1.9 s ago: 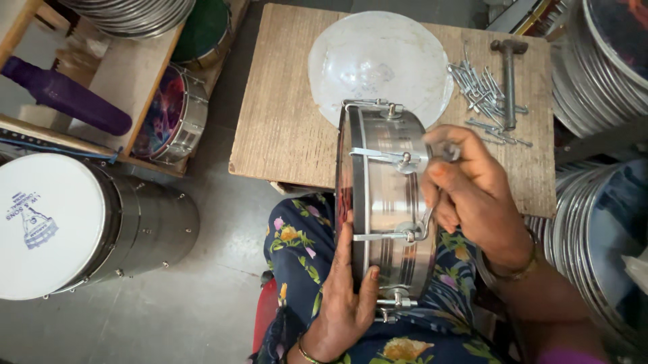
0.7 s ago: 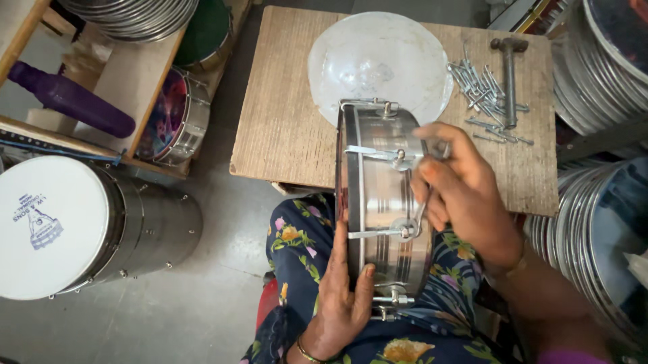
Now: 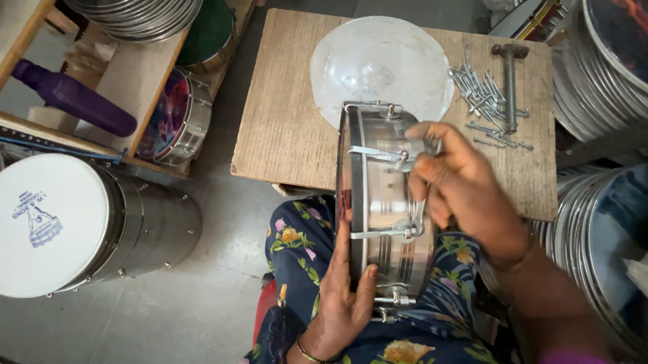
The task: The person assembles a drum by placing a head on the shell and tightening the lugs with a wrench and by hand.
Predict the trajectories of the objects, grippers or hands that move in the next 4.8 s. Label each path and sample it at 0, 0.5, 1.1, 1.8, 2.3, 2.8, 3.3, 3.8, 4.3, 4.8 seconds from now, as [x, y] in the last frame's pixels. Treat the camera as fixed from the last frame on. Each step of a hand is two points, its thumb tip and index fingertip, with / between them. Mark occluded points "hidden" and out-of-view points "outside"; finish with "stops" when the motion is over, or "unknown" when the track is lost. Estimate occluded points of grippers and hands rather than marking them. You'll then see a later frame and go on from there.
small steel wrench: [423, 188] [444, 207] [451, 246] [420, 190] [442, 228] [462, 248] [472, 224] [459, 203] [434, 217] [453, 191]
left hand: [370, 265]/[339, 221] [367, 267]/[336, 221] [368, 267]/[335, 223] [366, 266]/[331, 222] [370, 268]/[339, 222] [371, 268]/[340, 220] [369, 269]/[340, 220] [368, 270]/[339, 222] [370, 266]/[337, 214] [370, 257]/[337, 205]
right hand: [434, 160]/[422, 134] [437, 192]/[438, 159] [441, 232]/[453, 209] [423, 168]/[412, 145] [439, 217]/[440, 193] [471, 253]/[474, 228] [472, 208]/[482, 188] [466, 186]/[468, 154] [429, 223]/[428, 193] [454, 178]/[454, 145]

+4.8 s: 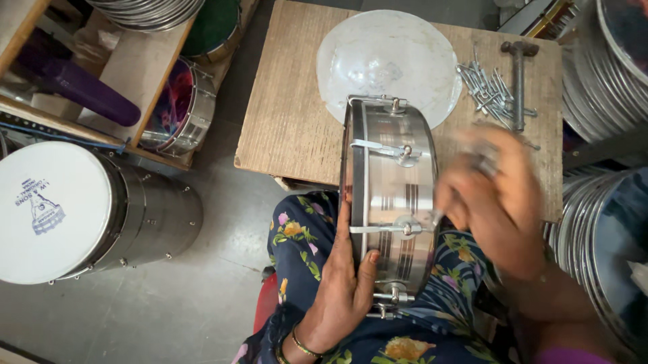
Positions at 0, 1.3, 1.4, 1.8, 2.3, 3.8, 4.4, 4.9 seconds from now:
small steel wrench: [459, 187] [468, 253] [447, 252] [454, 205] [418, 187] [470, 229] [440, 194] [465, 234]
right hand: [460, 174]/[461, 140] [457, 239]/[458, 234] [434, 253]/[445, 232] [451, 186]/[448, 161] [426, 164]/[412, 143] [471, 221]/[470, 205] [441, 180]/[434, 158] [457, 228]/[475, 212]

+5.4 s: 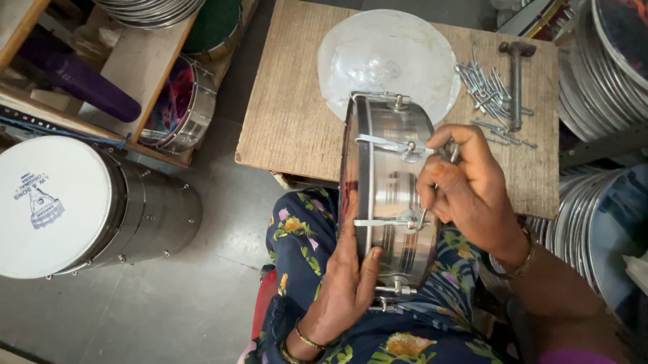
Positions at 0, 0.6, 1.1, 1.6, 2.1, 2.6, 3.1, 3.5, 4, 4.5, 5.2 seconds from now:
small steel wrench: [436, 186] [445, 255] [434, 188] [439, 255] [434, 185] [442, 255] [440, 207] [438, 188] [453, 238] [440, 186] [453, 200]
left hand: [373, 250]/[352, 200] [368, 248]/[344, 195] [371, 252]/[349, 201] [365, 248]/[341, 195] [371, 247]/[347, 198] [368, 248]/[343, 196] [373, 252]/[350, 201] [371, 252]/[347, 201] [375, 252]/[352, 201] [372, 247]/[349, 197] [394, 175]/[371, 112]
right hand: [440, 166]/[433, 149] [435, 253]/[452, 241] [437, 167]/[427, 150] [430, 252]/[442, 239] [440, 165]/[430, 146] [430, 255]/[439, 242] [439, 197]/[438, 178] [449, 166]/[440, 147] [449, 231]/[457, 211] [447, 166]/[440, 148] [467, 167]/[450, 166]

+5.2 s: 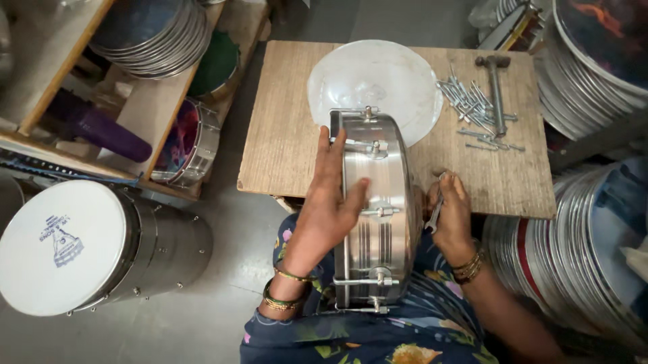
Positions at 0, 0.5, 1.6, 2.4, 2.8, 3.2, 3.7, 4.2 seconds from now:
shallow steel drum with red patterned head: [375, 209] [345, 217] [381, 191] [382, 166] [383, 161] [379, 160] [378, 159] [381, 163]
small steel wrench: [438, 204] hidden hidden [501, 171] [488, 207] [440, 199] [430, 228] [440, 235]
left hand: [367, 183]/[339, 128] [302, 205]/[280, 162] [349, 233]/[317, 189] [361, 177]/[330, 135] [365, 168]/[336, 126] [365, 168]/[332, 127] [368, 160]/[334, 117] [364, 168]/[333, 128]
right hand: [447, 172]/[432, 173] [405, 209]/[397, 211] [406, 167]/[400, 172] [510, 142]/[500, 144] [489, 194]/[510, 163] [436, 193]/[456, 169] [422, 227]/[427, 224] [429, 230]/[425, 229]

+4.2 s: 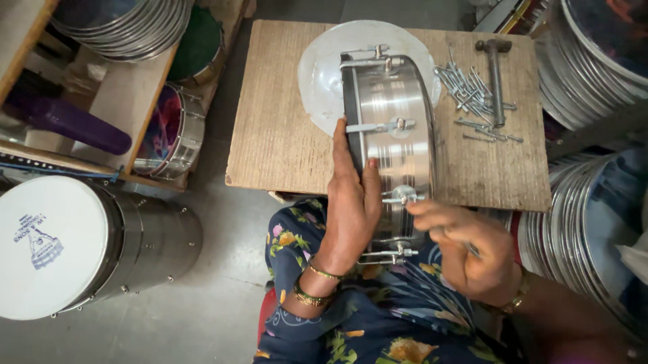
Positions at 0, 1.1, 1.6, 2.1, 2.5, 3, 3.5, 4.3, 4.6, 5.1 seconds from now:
shallow steel drum with red patterned head: [388, 155] [380, 173] [375, 177] [380, 181] [382, 186] [382, 181] [384, 184] stops
small steel wrench: [452, 233] hidden hidden [468, 158] [455, 232] [450, 250] [461, 192] [454, 238] [441, 170] [438, 187]
left hand: [369, 160]/[336, 117] [377, 230]/[341, 184] [380, 234]/[348, 187] [372, 238]/[342, 195] [367, 238]/[338, 196] stops
right hand: [438, 226]/[436, 227] [473, 226]/[448, 204] [485, 235]/[467, 221] [482, 137]/[482, 126] [438, 222]/[436, 231] [427, 254]/[434, 256] [473, 177]/[496, 141] [438, 231]/[459, 225] [448, 159]/[456, 111] [438, 178]/[440, 135]

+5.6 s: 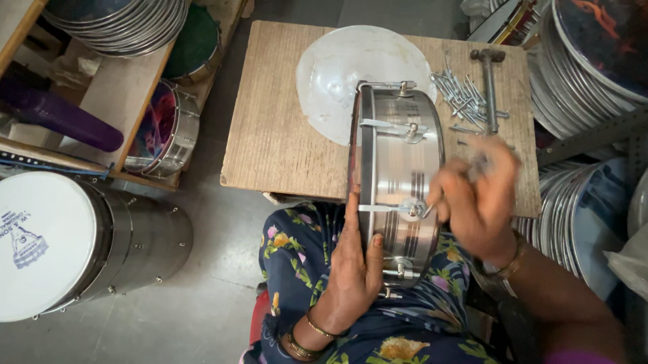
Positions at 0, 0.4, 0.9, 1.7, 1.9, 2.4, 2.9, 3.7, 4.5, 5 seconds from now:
small steel wrench: [454, 187] [473, 241] [491, 231] [474, 238] [450, 169] [461, 194] [459, 217] [450, 185] [494, 215] [464, 174]
right hand: [449, 174]/[467, 137] [470, 241]/[456, 225] [470, 222]/[478, 208] [457, 238]/[458, 227] [452, 159]/[457, 117] [457, 187]/[480, 157] [447, 210]/[452, 193] [447, 174]/[443, 136] [489, 211]/[530, 201] [465, 167]/[480, 132]

